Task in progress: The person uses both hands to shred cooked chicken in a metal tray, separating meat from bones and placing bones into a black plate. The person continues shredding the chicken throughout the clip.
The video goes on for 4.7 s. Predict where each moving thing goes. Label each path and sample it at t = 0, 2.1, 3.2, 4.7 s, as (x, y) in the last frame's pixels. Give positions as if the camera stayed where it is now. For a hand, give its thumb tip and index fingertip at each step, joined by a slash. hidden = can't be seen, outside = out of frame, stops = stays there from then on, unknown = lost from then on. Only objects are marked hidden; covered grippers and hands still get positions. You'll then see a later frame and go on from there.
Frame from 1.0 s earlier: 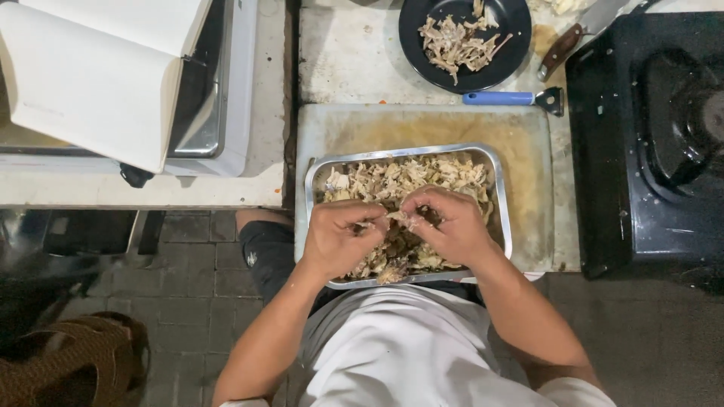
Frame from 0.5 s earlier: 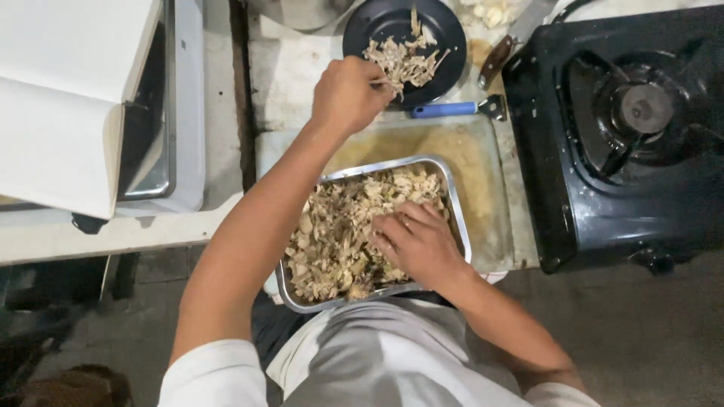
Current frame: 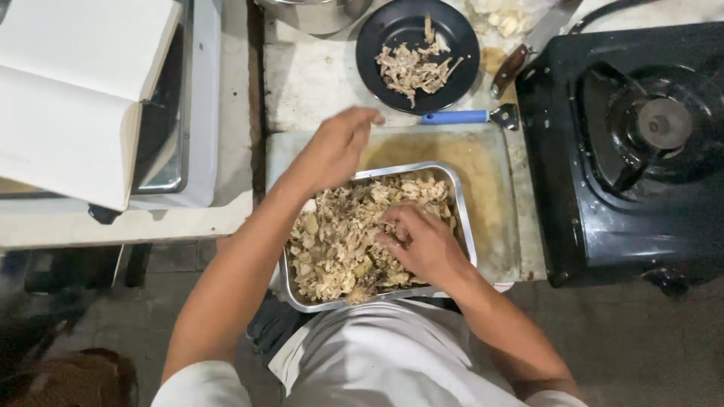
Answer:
left hand: (362, 128)/(382, 116) (397, 373)/(386, 359) (324, 221)/(319, 215) unknown
right hand: (383, 235)/(384, 219) (357, 208)/(348, 200) (331, 223)/(329, 208) (342, 220)/(330, 210)

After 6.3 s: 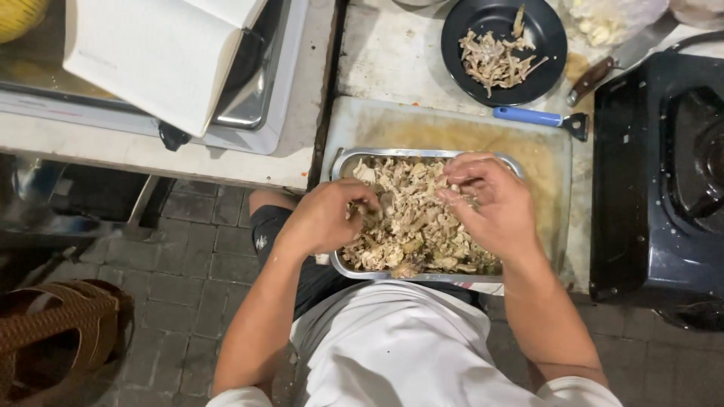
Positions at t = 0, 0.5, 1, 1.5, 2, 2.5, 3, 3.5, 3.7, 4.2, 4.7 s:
left hand: (362, 214)/(373, 207) (389, 213)/(385, 203) (391, 204)/(399, 196) (390, 218)/(400, 198) (425, 204)/(428, 187) (403, 231)/(406, 223) (396, 222)/(399, 218) (408, 221)/(414, 209) (426, 212)/(430, 194) (413, 192)/(424, 186) (389, 214)/(385, 208)
right hand: (429, 193)/(439, 176) (423, 226)/(418, 202) (405, 213)/(401, 194) (433, 202)/(425, 182) (444, 209)/(434, 189) (436, 205)/(444, 192) (419, 226)/(415, 217) (443, 207)/(445, 205) (440, 210)/(436, 202) (453, 200)/(438, 198) (428, 242)/(422, 241)

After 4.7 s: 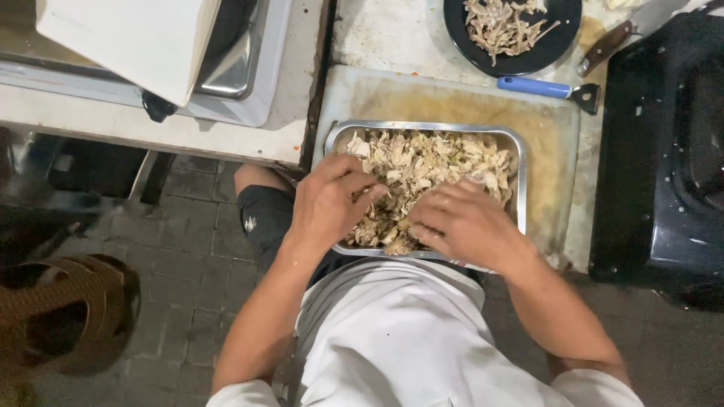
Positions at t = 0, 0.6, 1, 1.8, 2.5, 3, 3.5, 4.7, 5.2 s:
shredded cooked chicken: (419, 187) (410, 195) (417, 198) (432, 198) (414, 170) (450, 172) (432, 171) (420, 188) (420, 186)
left hand: (380, 190)/(376, 183) (362, 220)/(369, 210) (407, 228)/(402, 195) (417, 212)/(423, 176) (367, 186)/(368, 152) unknown
right hand: (420, 219)/(414, 218) (406, 225)/(407, 217) (430, 195)/(426, 187) (447, 204)/(442, 179) (432, 199)/(417, 178) (431, 196)/(419, 176) (449, 195)/(447, 184) (429, 175)/(426, 153) (420, 190)/(418, 151)

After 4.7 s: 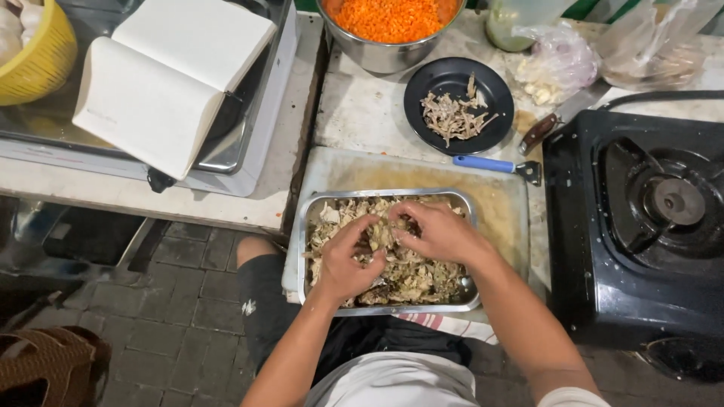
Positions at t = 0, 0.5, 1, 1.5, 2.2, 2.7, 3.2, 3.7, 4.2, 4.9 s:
shredded cooked chicken: (387, 249) (387, 246) (388, 249) (393, 249) (392, 247) (394, 240) (377, 235) (395, 232) (390, 250) (394, 250)
left hand: (381, 250)/(379, 216) (383, 237)/(382, 216) (392, 249)/(389, 236) (359, 247)/(360, 233) (398, 235)/(395, 222) (375, 231)/(379, 226) (331, 252)/(334, 250) (371, 255)/(371, 235) (388, 245)/(402, 233) (403, 240)/(398, 223)
right hand: (394, 237)/(391, 218) (388, 250)/(385, 216) (393, 248)/(390, 237) (430, 204)/(418, 189) (406, 225)/(400, 219) (401, 242)/(387, 232) (405, 247)/(401, 250) (399, 249)/(388, 248) (408, 251)/(388, 228) (407, 228)/(401, 221)

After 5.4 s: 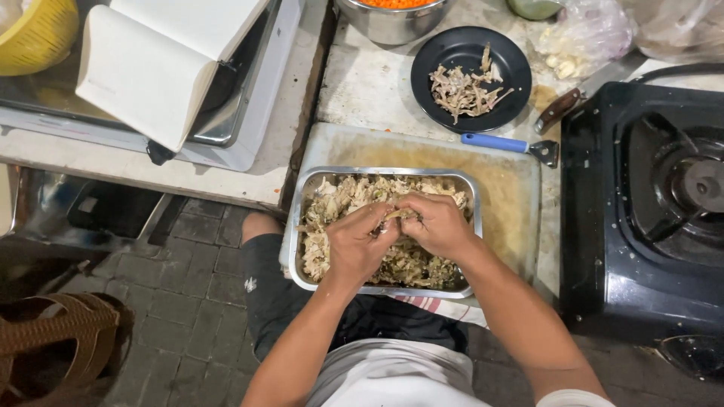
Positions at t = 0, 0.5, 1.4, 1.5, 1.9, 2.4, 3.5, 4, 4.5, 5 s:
left hand: (393, 215)/(399, 210) (356, 212)/(361, 211) (380, 206)/(383, 205) (379, 206)/(382, 204) (368, 221)/(379, 209) (394, 219)/(390, 200) (372, 207)/(374, 198) (387, 212)/(391, 208) (395, 240)/(394, 221) (400, 204)/(402, 196)
right hand: (400, 215)/(393, 211) (421, 202)/(414, 202) (404, 217)/(401, 221) (403, 219)/(402, 222) (409, 211)/(408, 223) (399, 222)/(399, 212) (407, 214)/(406, 215) (403, 219)/(411, 220) (410, 204)/(407, 204) (410, 205)/(406, 205)

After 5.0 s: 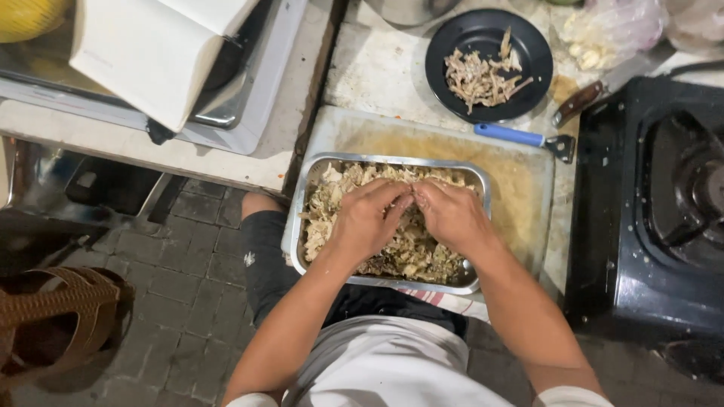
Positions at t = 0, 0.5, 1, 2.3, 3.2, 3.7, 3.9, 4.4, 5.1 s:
large chicken chunk with skin: hidden hidden hidden hidden hidden (380, 193) (422, 206) (413, 199) (405, 202)
left hand: (410, 196)/(412, 187) (355, 199)/(364, 199) (356, 213)/(364, 212) (381, 207)/(388, 199) (344, 207)/(335, 179) (369, 211)/(366, 189) (398, 196)/(395, 202) (398, 208)/(397, 185) (389, 198)/(393, 190)
right hand: (419, 196)/(415, 195) (434, 187)/(430, 195) (421, 196)/(416, 185) (443, 191)/(440, 191) (421, 208)/(414, 206) (404, 223)/(407, 187) (407, 220)/(415, 184) (415, 209)/(417, 183) (402, 214)/(403, 192)

